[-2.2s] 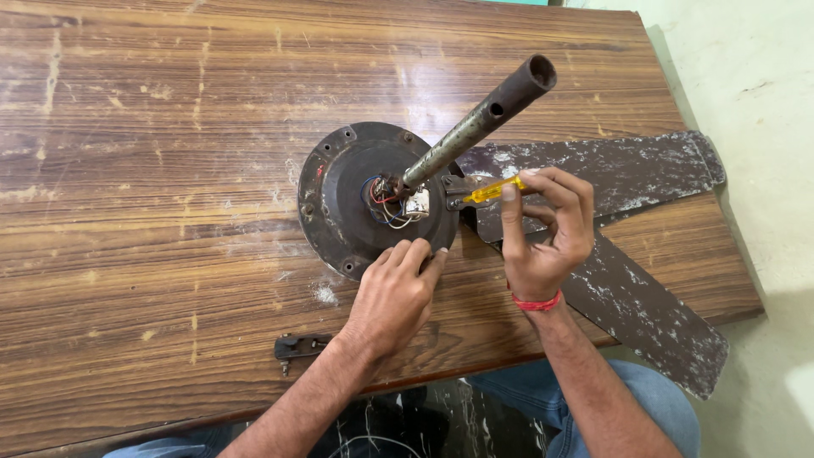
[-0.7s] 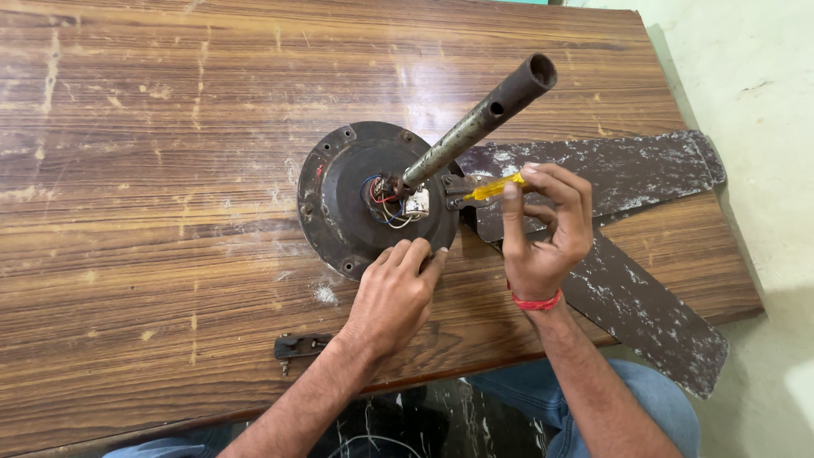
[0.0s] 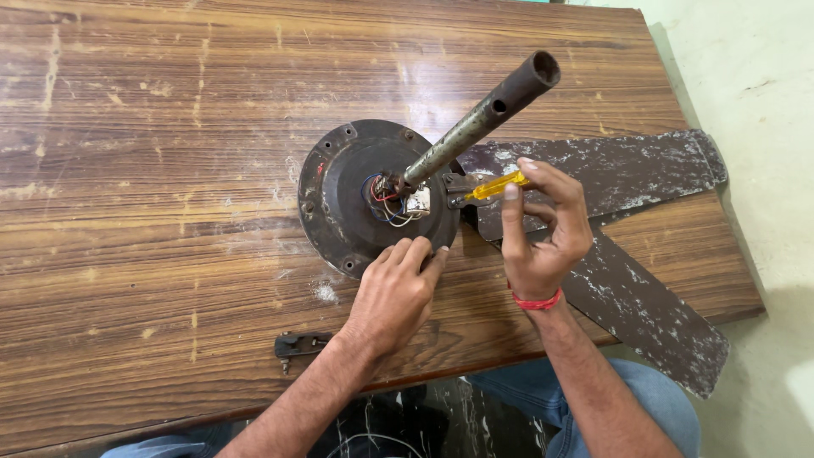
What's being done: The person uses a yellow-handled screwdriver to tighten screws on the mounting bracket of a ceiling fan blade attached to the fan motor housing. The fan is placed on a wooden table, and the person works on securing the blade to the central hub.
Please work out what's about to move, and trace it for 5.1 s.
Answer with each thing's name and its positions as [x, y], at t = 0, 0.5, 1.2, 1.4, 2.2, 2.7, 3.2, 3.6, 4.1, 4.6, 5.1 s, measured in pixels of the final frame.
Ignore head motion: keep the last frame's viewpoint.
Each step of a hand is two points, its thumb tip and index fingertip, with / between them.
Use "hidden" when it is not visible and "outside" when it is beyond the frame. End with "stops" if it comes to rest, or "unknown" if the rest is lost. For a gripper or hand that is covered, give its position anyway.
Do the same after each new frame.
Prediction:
yellow-handled screwdriver: [493, 187] [493, 187] [495, 186] [495, 186] [495, 185] [497, 184] [498, 184] [500, 184] [500, 184] [508, 185] [498, 231]
right hand: [510, 188]/[524, 170] [507, 189]/[523, 171] [505, 189]/[524, 169] [507, 188]/[527, 166] [503, 189]/[525, 166] [504, 188]/[529, 165] [503, 187]/[528, 162] [505, 186]/[529, 159] [509, 188]/[530, 159] [521, 187]/[505, 180] [476, 233]/[472, 217]

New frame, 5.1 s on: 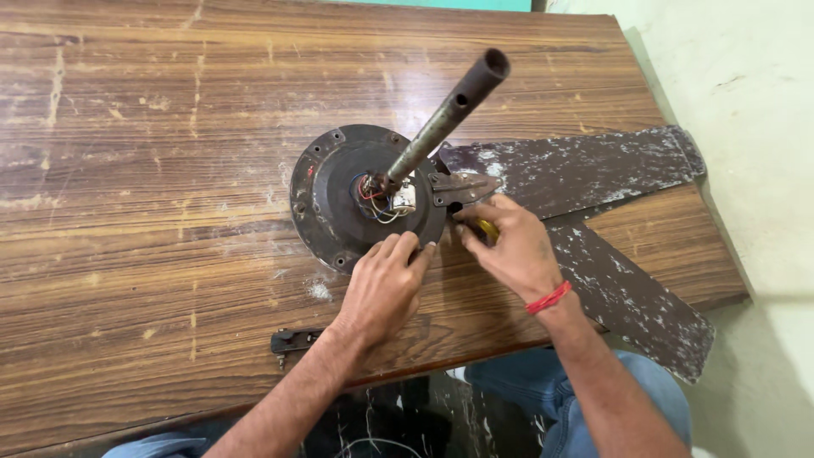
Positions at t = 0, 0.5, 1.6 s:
yellow-handled screwdriver: [486, 228] [472, 245] [516, 324]
left hand: [411, 277]/[429, 242] [418, 261]/[424, 242] outside/[269, 428]
right hand: [465, 231]/[461, 216] [462, 258]/[459, 223] [607, 307]/[599, 289]

